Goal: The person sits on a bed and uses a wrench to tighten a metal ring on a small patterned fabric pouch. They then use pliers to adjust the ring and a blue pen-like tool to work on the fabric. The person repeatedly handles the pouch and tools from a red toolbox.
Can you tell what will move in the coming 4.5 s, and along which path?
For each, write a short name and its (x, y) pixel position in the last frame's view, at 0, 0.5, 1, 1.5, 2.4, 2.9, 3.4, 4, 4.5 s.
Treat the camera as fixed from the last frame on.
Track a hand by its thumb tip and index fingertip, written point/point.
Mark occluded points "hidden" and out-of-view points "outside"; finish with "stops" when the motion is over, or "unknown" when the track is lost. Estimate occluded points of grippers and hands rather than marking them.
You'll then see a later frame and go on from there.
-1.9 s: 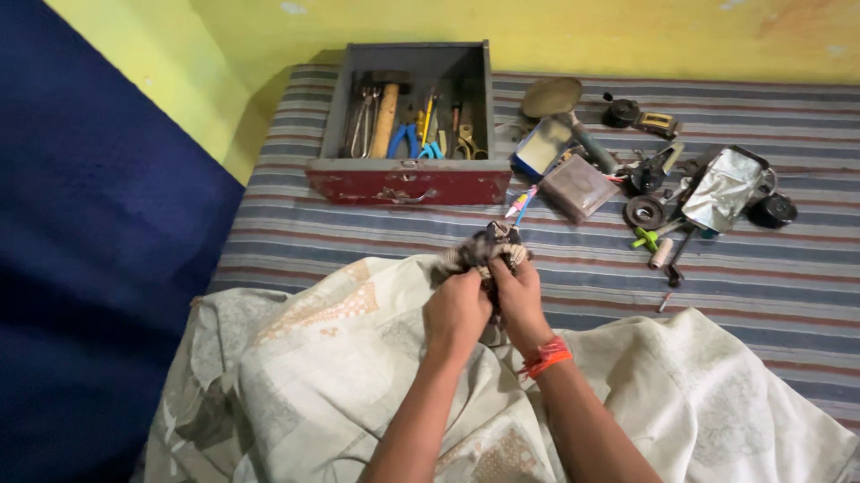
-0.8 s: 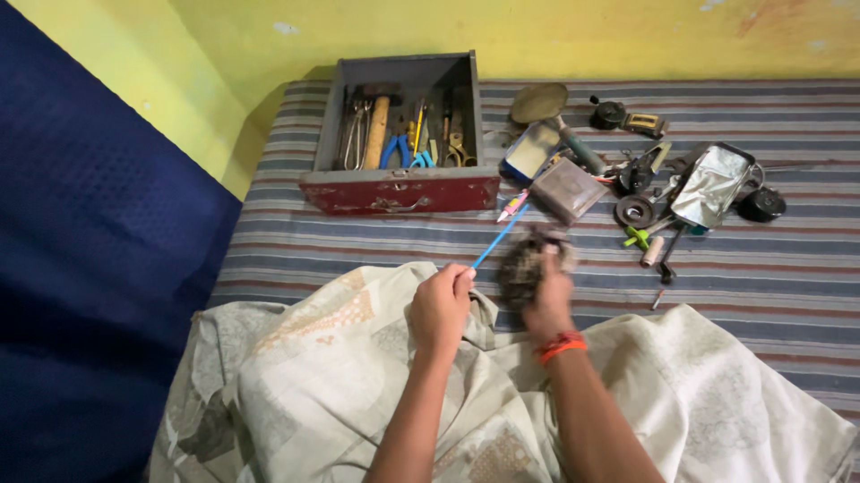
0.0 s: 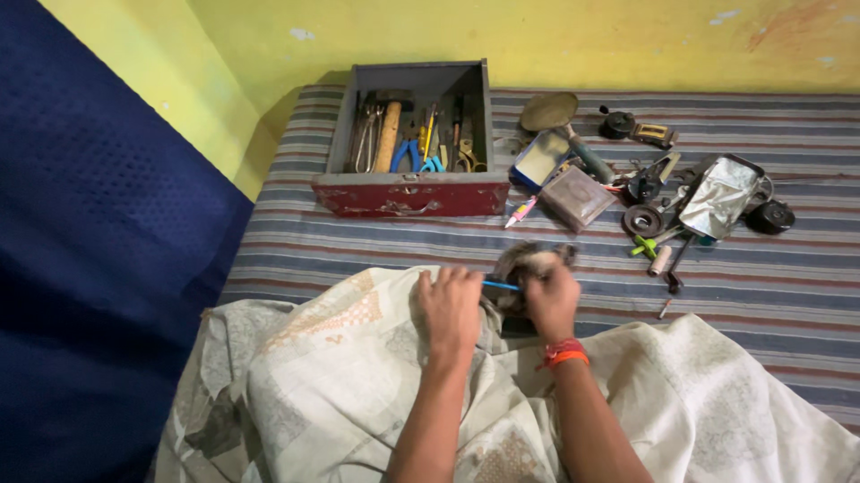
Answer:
dark patterned cloth: (527, 267) (519, 252) (564, 270) (500, 276) (490, 273) (539, 270) (512, 269) (511, 277) (506, 277)
thin blue pen-like tool: (499, 284) (496, 263) (494, 242) (471, 259) (466, 261) (441, 226) (438, 125) (444, 127) (441, 138)
left hand: (470, 284)/(474, 283) (503, 284)/(501, 285) (479, 275)/(476, 277) (478, 263)/(472, 266) (457, 257)/(463, 257) (390, 241)/(392, 239) (423, 118)/(417, 118) (437, 143)/(435, 140) (434, 158)/(433, 154)
right hand: (534, 272)/(534, 258) (524, 247)/(519, 242) (590, 250)/(583, 247) (490, 289)/(494, 280) (495, 289)/(487, 268) (548, 264)/(556, 256) (506, 241)/(532, 255) (504, 231)/(531, 254) (502, 229)/(530, 254)

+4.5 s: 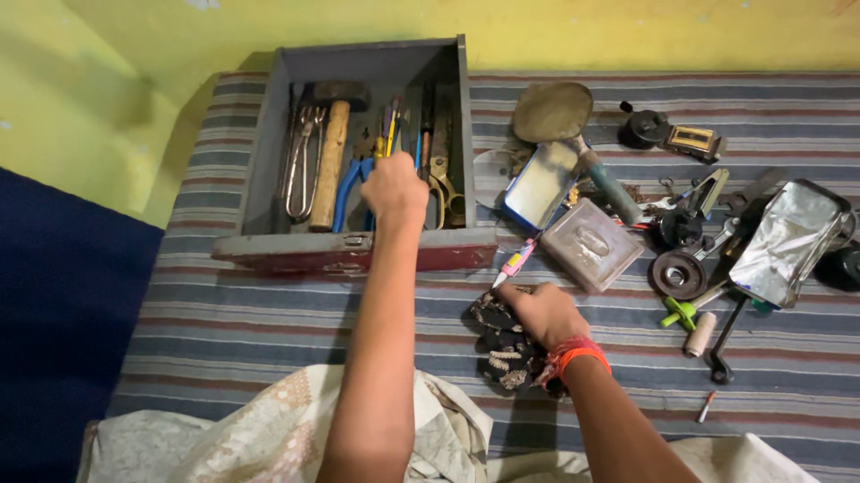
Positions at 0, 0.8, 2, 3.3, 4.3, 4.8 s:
dark patterned cloth: (505, 342) (509, 346) (524, 335) (534, 360) (597, 372) (541, 349)
thin blue pen-like tool: (417, 150) hidden (438, 153) stops
small silver wrench: hidden hidden hidden (674, 183) (507, 360) (486, 376)
left hand: (409, 182)/(407, 176) (466, 148)/(461, 148) (685, 217)/(682, 215) (670, 222)/(677, 202) (486, 380)/(497, 374) (497, 379)/(504, 386)
right hand: (500, 285)/(533, 305) (506, 289)/(541, 306) (533, 331)/(557, 312) (536, 310)/(546, 302) (620, 353)/(616, 341) (543, 360)/(549, 348)

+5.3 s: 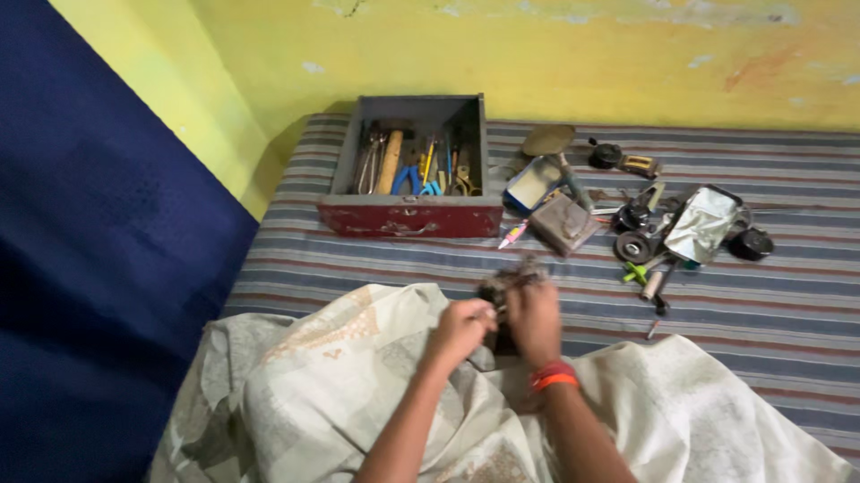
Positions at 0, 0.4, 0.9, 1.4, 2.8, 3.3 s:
dark patterned cloth: (509, 295) (478, 295) (499, 296) (463, 306) (541, 288) (501, 295)
small silver wrench: (469, 295) (467, 290) (464, 283) hidden (506, 307) (477, 323)
left hand: (491, 314)/(496, 316) (451, 303)/(452, 289) (463, 285)/(465, 296) (438, 279)/(465, 278) (489, 290)/(513, 300) (475, 290)/(487, 295)
right hand: (513, 290)/(519, 289) (489, 295)/(491, 286) (514, 274)/(513, 271) (458, 307)/(458, 297) (526, 280)/(526, 273) (494, 283)/(493, 280)

